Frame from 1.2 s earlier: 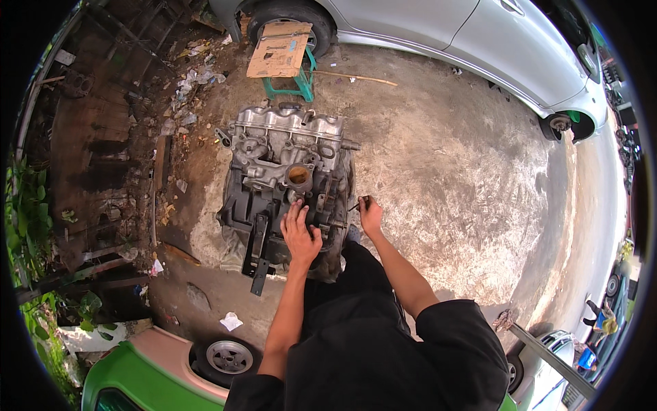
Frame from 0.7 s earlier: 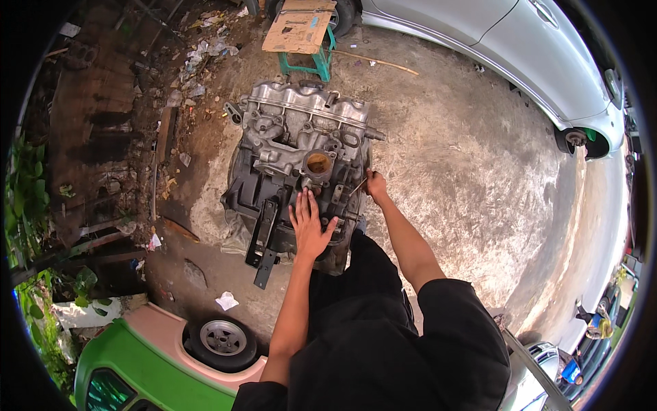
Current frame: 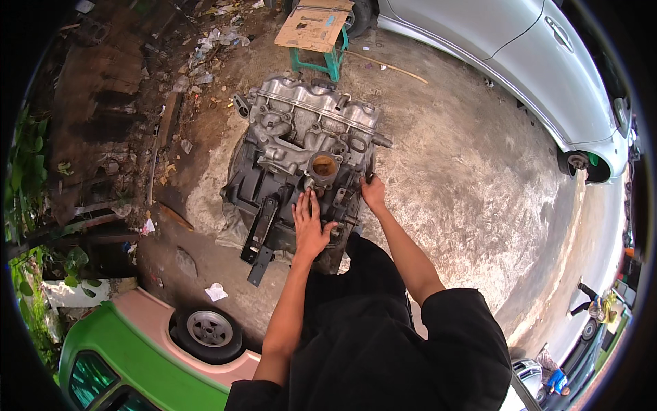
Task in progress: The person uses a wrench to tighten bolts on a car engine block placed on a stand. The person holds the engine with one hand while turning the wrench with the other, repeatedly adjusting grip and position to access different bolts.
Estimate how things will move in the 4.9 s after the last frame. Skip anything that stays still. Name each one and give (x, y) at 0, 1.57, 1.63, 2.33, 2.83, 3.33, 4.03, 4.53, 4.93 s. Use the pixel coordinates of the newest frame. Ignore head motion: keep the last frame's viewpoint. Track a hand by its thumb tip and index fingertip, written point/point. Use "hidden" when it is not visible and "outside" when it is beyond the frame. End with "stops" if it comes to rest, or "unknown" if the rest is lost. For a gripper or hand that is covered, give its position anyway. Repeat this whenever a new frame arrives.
small metal wrench: (363, 182) (373, 198) (373, 198) (363, 180) (358, 182) (359, 183) (362, 181) (357, 193) (364, 205)
right hand: (360, 177)/(367, 179) (375, 193)/(369, 195) (373, 189)/(370, 191) (361, 176)/(360, 175) (355, 178)/(354, 178) (357, 176)/(360, 177) (362, 175)/(363, 176) (352, 193)/(359, 189) (359, 208)/(363, 205)

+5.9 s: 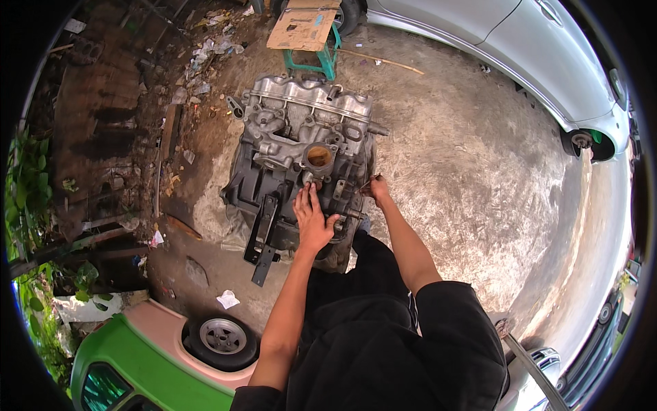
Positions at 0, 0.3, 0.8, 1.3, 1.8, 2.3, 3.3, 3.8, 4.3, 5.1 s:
small metal wrench: (370, 183) (366, 180) (363, 175) (362, 178) (366, 185) (366, 204) (373, 184) (365, 174) (365, 173) (367, 201)
right hand: (370, 175)/(370, 177) (364, 170)/(365, 172) (358, 167)/(359, 169) (361, 173)/(360, 175) (360, 185)/(366, 182) (363, 204)/(367, 202) (373, 171)/(370, 182) (360, 166)/(364, 174) (360, 168)/(360, 175) (363, 200)/(365, 200)

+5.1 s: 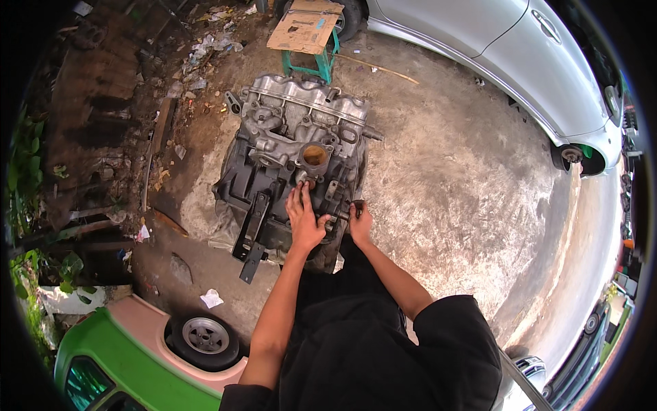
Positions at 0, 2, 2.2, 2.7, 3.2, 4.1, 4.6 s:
small metal wrench: (356, 204) (360, 186) (359, 187) (358, 186) (355, 181) (366, 198) (363, 190)
right hand: (352, 204)/(355, 204) (356, 177)/(353, 184) (355, 177)/(352, 184) (354, 176)/(352, 182) (352, 179)/(358, 181) (362, 197)/(363, 194) (368, 180)/(362, 184)

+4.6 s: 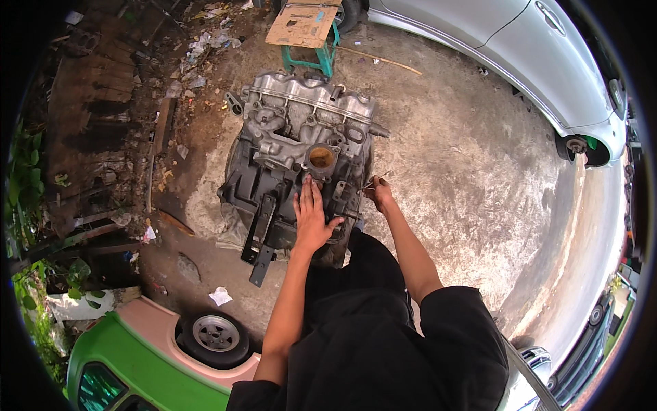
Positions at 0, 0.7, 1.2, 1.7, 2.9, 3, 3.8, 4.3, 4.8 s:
small metal wrench: (370, 185) (362, 184) (360, 180) (361, 178) (377, 192) (377, 190) (362, 180) (361, 174) (360, 173)
right hand: (374, 175)/(368, 179) (357, 175)/(357, 174) (354, 175)/(353, 174) (357, 173)/(359, 175) (377, 191)/(377, 192) (379, 186)/(376, 190) (360, 170)/(357, 178) stops

